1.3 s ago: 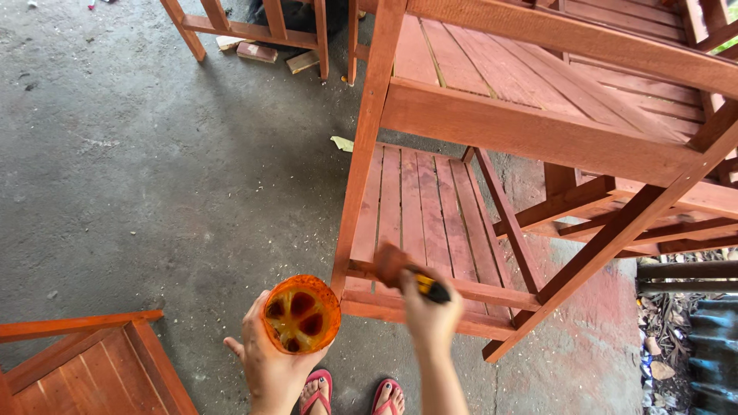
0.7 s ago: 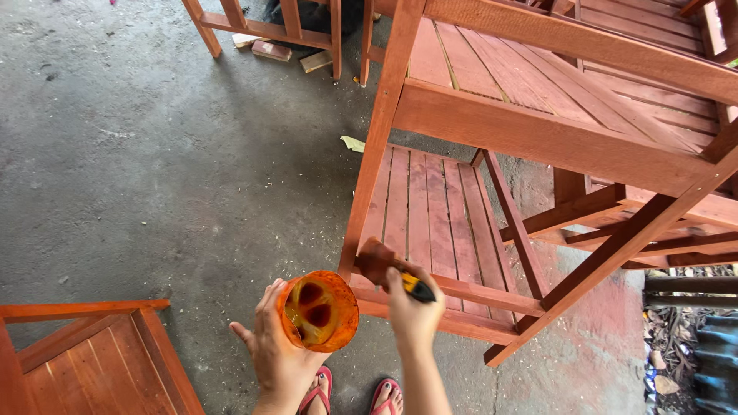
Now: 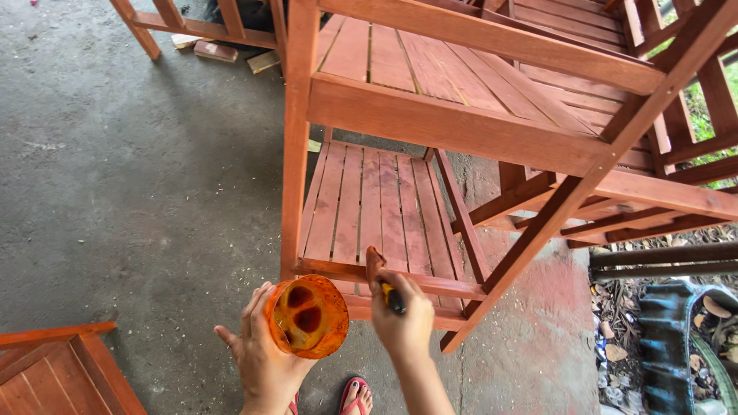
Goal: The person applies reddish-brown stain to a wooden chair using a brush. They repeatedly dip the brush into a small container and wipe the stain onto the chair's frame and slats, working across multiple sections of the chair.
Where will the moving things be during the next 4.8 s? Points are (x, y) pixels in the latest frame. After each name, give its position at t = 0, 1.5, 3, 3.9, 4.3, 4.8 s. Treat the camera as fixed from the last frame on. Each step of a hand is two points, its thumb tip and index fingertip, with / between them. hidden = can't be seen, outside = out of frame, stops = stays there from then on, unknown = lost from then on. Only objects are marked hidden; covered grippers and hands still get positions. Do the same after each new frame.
orange-stained plastic cup: (307, 317) (306, 289) (262, 297) (263, 305) (265, 304) (279, 291)
paintbrush with yellow and black handle: (384, 282) (478, 294) (493, 322) (498, 315) (504, 315) (525, 329)
left hand: (327, 341)/(271, 291) (326, 340)/(267, 251) (288, 368)/(215, 247) (294, 339)/(211, 233) (292, 337)/(221, 233) (307, 335)/(223, 217)
right hand: (382, 285)/(388, 275) (491, 290)/(491, 283) (527, 327)/(516, 304) (537, 315)/(523, 296) (539, 316)/(527, 296) (566, 341)/(558, 312)

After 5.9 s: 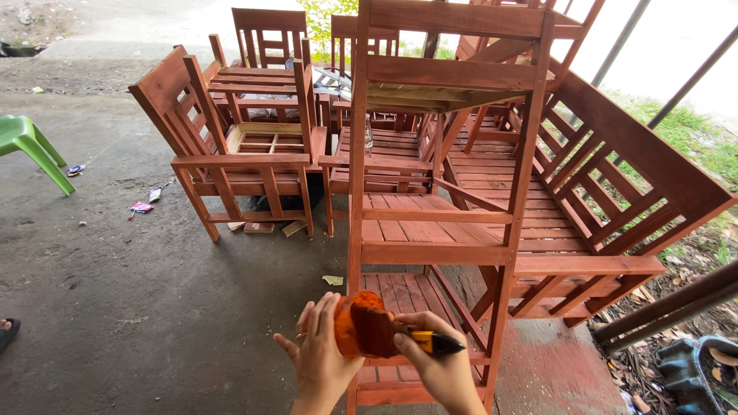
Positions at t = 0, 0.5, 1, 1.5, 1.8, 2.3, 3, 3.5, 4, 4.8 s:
orange-stained plastic cup: (355, 326) (320, 289) (319, 277) (321, 262) (322, 251) (324, 253) (314, 287) (318, 301) (329, 291) (358, 294)
paintbrush with yellow and black handle: (404, 334) (390, 251) (372, 142) (368, 201) (373, 147) (367, 90) (357, 267) (358, 346) (374, 207) (526, 285)
left hand: (374, 354)/(332, 294) (340, 313)/(291, 276) (336, 301)/(289, 265) (340, 283)/(291, 249) (341, 271)/(292, 236) (342, 277)/(295, 240) (336, 310)/(283, 270) (340, 323)/(288, 282) (349, 315)/(299, 271) (374, 321)/(331, 273)
right hand: (396, 336)/(397, 322) (381, 261)/(384, 243) (369, 148)/(370, 146) (367, 206)/(355, 201) (378, 149)/(365, 151) (368, 93)/(359, 93) (362, 275)/(348, 270) (349, 352)/(342, 345) (369, 215)/(367, 207) (521, 287)/(529, 277)

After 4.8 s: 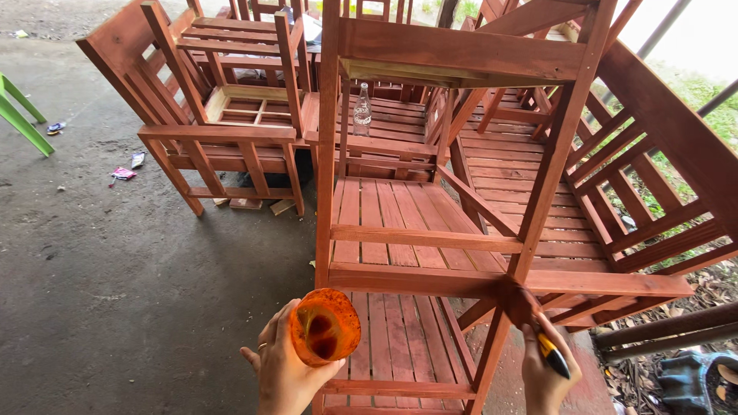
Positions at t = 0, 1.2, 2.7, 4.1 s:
orange-stained plastic cup: (324, 327) (320, 321) (376, 348) (348, 341)
paintbrush with yellow and black handle: (534, 325) (488, 328) (423, 372) (418, 277)
left hand: (341, 362)/(293, 299) (340, 353)/(290, 292) (382, 380)/(361, 302) (364, 379)/(314, 315)
right hand: (527, 327)/(538, 315) (482, 328)/(485, 318) (408, 378)/(406, 352) (415, 284)/(421, 263)

